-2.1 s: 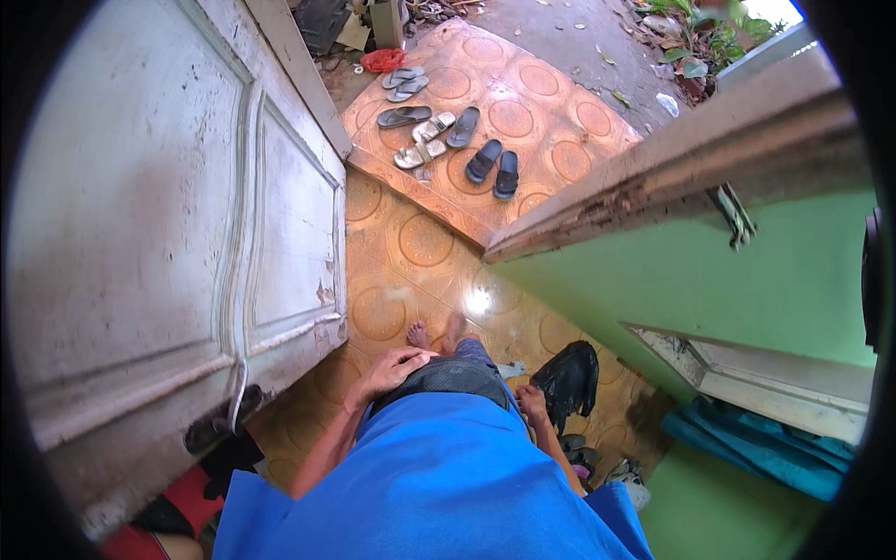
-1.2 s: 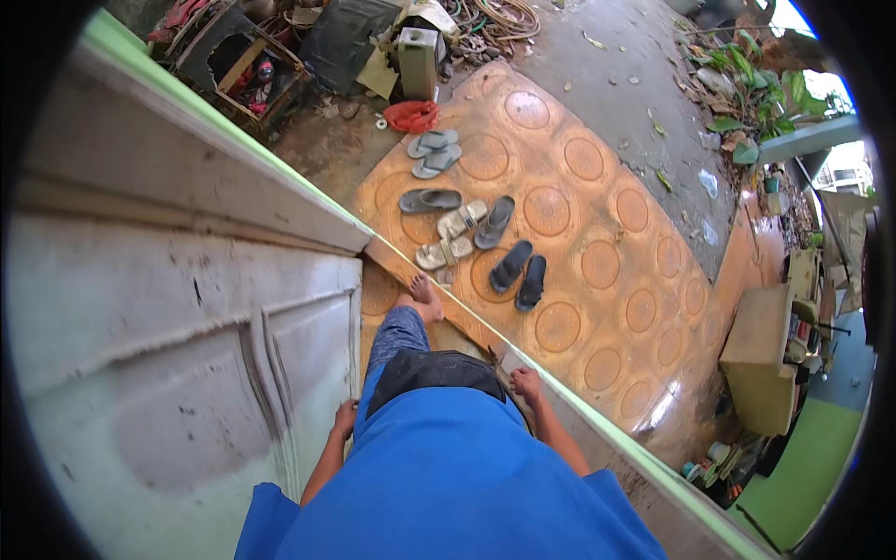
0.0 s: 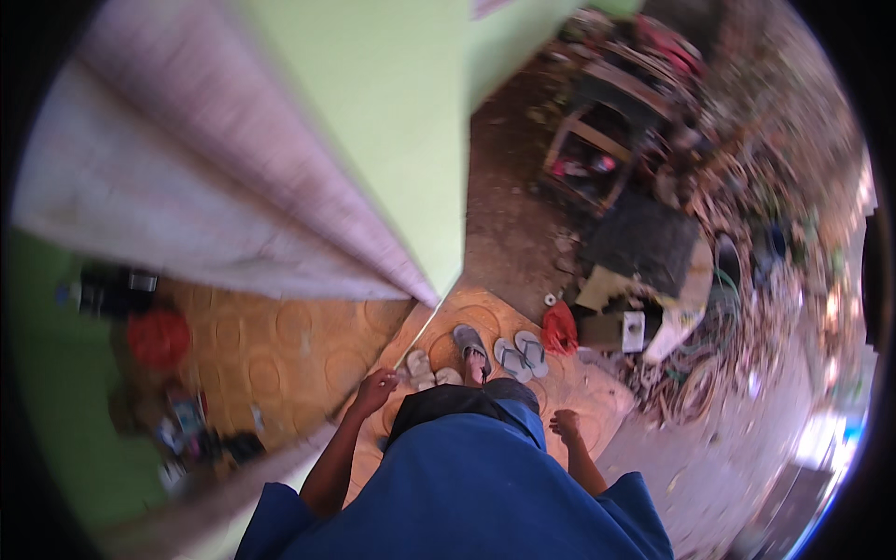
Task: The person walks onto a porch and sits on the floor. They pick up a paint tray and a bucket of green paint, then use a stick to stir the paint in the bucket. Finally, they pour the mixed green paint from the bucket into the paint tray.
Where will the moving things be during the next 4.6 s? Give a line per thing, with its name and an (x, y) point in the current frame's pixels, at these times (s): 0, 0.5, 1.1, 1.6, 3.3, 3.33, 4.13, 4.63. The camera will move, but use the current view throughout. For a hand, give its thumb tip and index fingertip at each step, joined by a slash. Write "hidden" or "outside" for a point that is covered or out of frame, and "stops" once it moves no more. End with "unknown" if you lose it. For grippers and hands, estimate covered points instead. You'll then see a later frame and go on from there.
left hand: (396, 380)/(395, 375) (437, 535)/(440, 537) (509, 496)/(511, 497) (520, 484)/(524, 482) (436, 544)/(441, 538) (434, 547)/(439, 541) outside outside
right hand: (555, 411)/(553, 412) (545, 386)/(545, 389) (529, 306)/(528, 305) (440, 340)/(443, 340) (306, 509)/(308, 504) (306, 512)/(307, 508) outside/(294, 559) outside

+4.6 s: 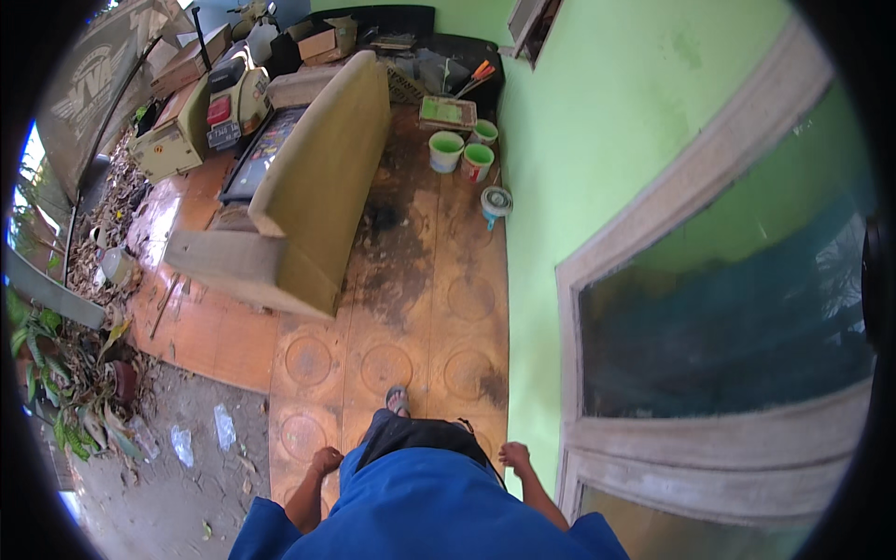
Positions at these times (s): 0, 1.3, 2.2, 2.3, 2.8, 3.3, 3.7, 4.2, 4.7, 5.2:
red paint tray with green stains: (447, 112) (447, 112) (447, 112) (447, 112) (445, 112) (430, 111) (419, 130) (417, 140) stops
left hand: (349, 459)/(344, 456) (375, 173)/(374, 180) (408, 159)/(409, 172) (411, 156)/(411, 169) (431, 139)/(431, 147) (432, 119)/(431, 123) (424, 133)/(422, 136) (419, 140)/(416, 145) (419, 144)/(415, 148) (415, 147)/(413, 151)
right hand: (507, 446)/(505, 448) (501, 177)/(498, 181) (475, 138)/(480, 138) (475, 138)/(479, 138) (469, 120)/(469, 126) (458, 120)/(456, 127) (460, 131)/(459, 137) (464, 138)/(462, 147) (462, 127)/(461, 131) (457, 126)/(456, 127)

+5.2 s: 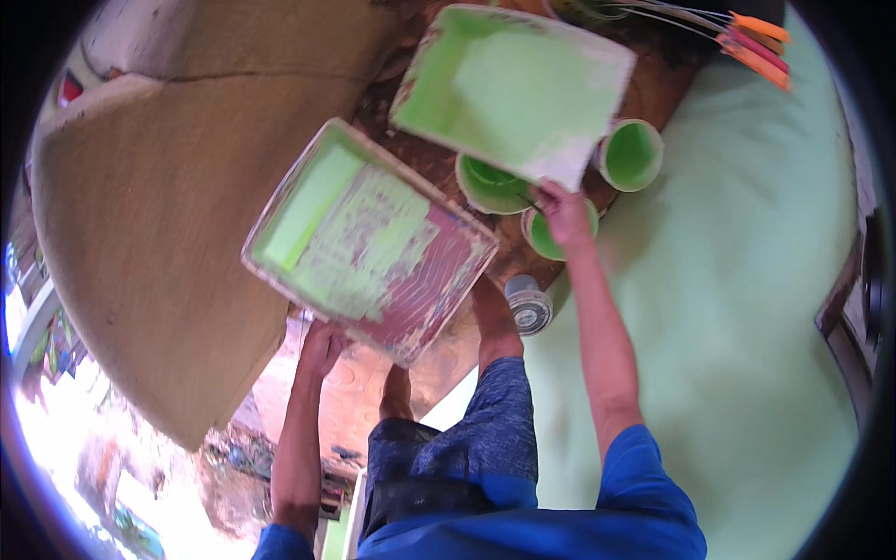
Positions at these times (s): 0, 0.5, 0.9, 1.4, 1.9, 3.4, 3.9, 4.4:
white paint tray coated green: (514, 95) (472, 64) stops
gray bucket of green paint: (586, 47) (586, 47) (586, 47) (586, 47) (579, 51) (598, 207) (554, 294) (534, 339)
left hand: (337, 325)/(341, 308) (340, 334)/(347, 319) (336, 333)/(347, 316) (331, 335)/(337, 321) (328, 341)/(329, 336) (339, 312)/(344, 297) (335, 303)/(340, 287) (325, 287)/(324, 269)
right hand: (545, 180)/(550, 164) (463, 153)/(475, 145) (470, 182)/(473, 176) (592, 108)/(590, 111) (579, 90)/(584, 99) (593, 261)/(599, 252) (549, 328)/(558, 314) (535, 354)/(540, 343)

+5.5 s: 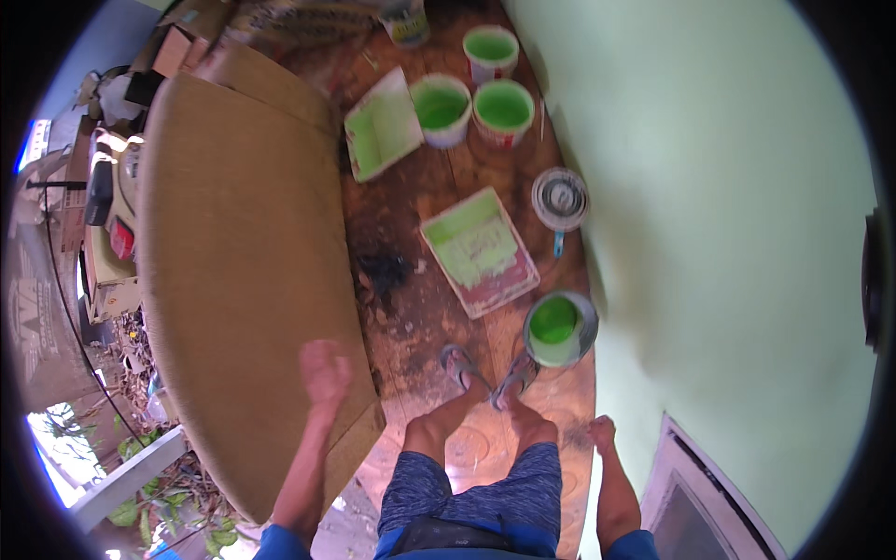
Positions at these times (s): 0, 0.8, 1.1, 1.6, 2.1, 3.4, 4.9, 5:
green-stained paintbrush: hidden hidden hidden hidden (397, 13) (416, 2) (399, 74) (388, 91)
left hand: (340, 354)/(330, 343) (115, 194)/(96, 181) (180, 35)/(176, 29) (164, 73)/(160, 84) unknown
right hand: (593, 425)/(592, 426) (518, 313)/(523, 322) (483, 175)/(486, 183) (423, 51)/(430, 55) (404, 20)/(416, 18) (431, 9)/(442, 7) (421, 88)/(430, 89) (409, 103)/(419, 102)

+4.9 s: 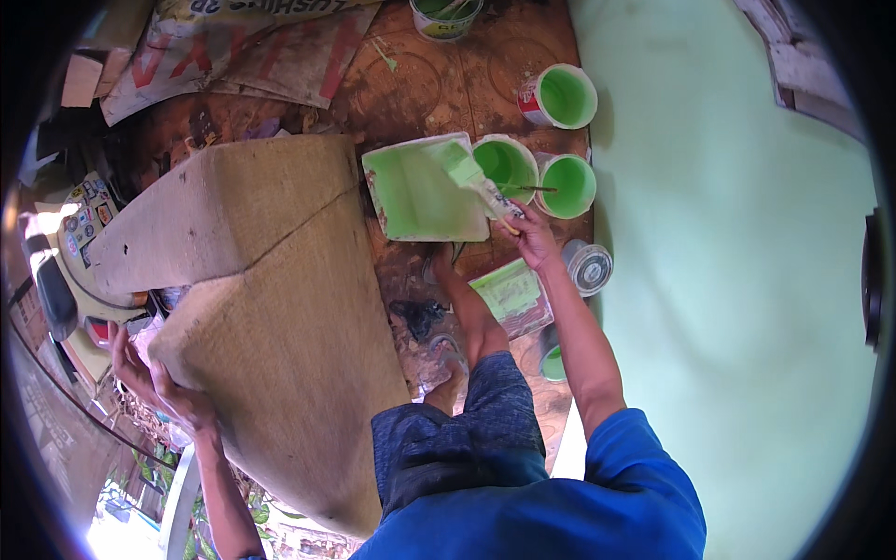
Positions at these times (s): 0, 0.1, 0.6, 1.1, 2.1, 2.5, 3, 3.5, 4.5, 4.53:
green-stained paintbrush: (480, 183) (463, 203) (419, 213) (455, 230) (577, 471) (590, 451) (580, 414) (572, 364) stops
left hand: (148, 360)/(118, 326) (144, 358)/(114, 324) (131, 373)/(107, 332) (145, 352)/(113, 324) (400, 453)/(393, 440) (424, 472)/(418, 463) (505, 434)/(503, 424) (535, 366)/(531, 351) (543, 364)/(540, 355) (544, 365)/(540, 356)
right hand: (511, 217)/(510, 200) (492, 230)/(494, 212) (434, 213)/(436, 205) (493, 247)/(492, 243) (568, 484)/(566, 476) (585, 464)/(584, 456) (580, 415)/(583, 408) (571, 364)/(573, 357) stops

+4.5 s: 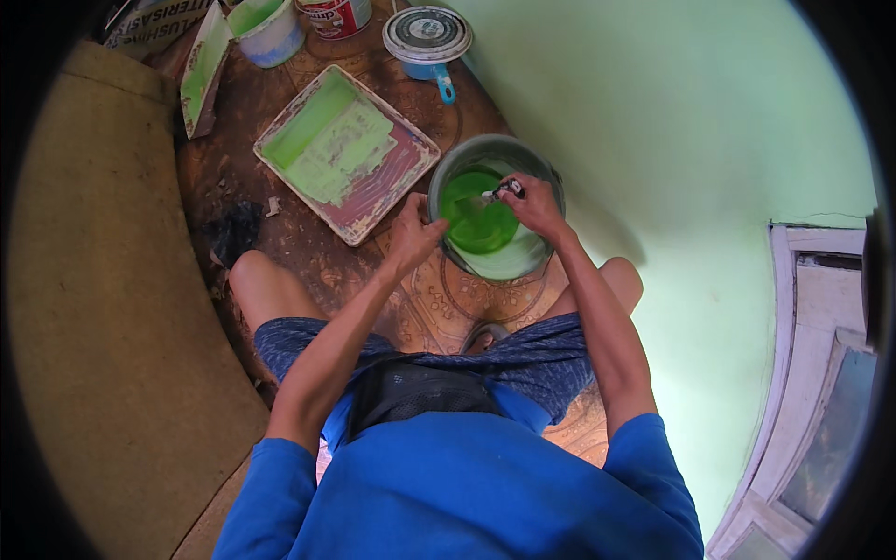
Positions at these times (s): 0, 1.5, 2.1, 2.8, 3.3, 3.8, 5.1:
gray bucket of green paint: (496, 206) (490, 225) (485, 219) (490, 224) (483, 220) (488, 223) (493, 225)
green-stained paintbrush: (489, 197) (482, 214) (479, 252) (487, 204) (466, 246) (477, 211) (503, 206)
left hand: (443, 218)/(429, 207) (442, 189)/(433, 209) (430, 185)/(419, 213) (438, 188)/(425, 216) (428, 186)/(419, 212) (435, 189)/(425, 215) (449, 190)/(436, 211)
right hand: (500, 195)/(503, 186) (498, 224)/(498, 216) (492, 266)/(495, 260) (493, 218)/(495, 213) (479, 257)/(479, 250) (485, 226)/(484, 216) (514, 220)/(513, 210)

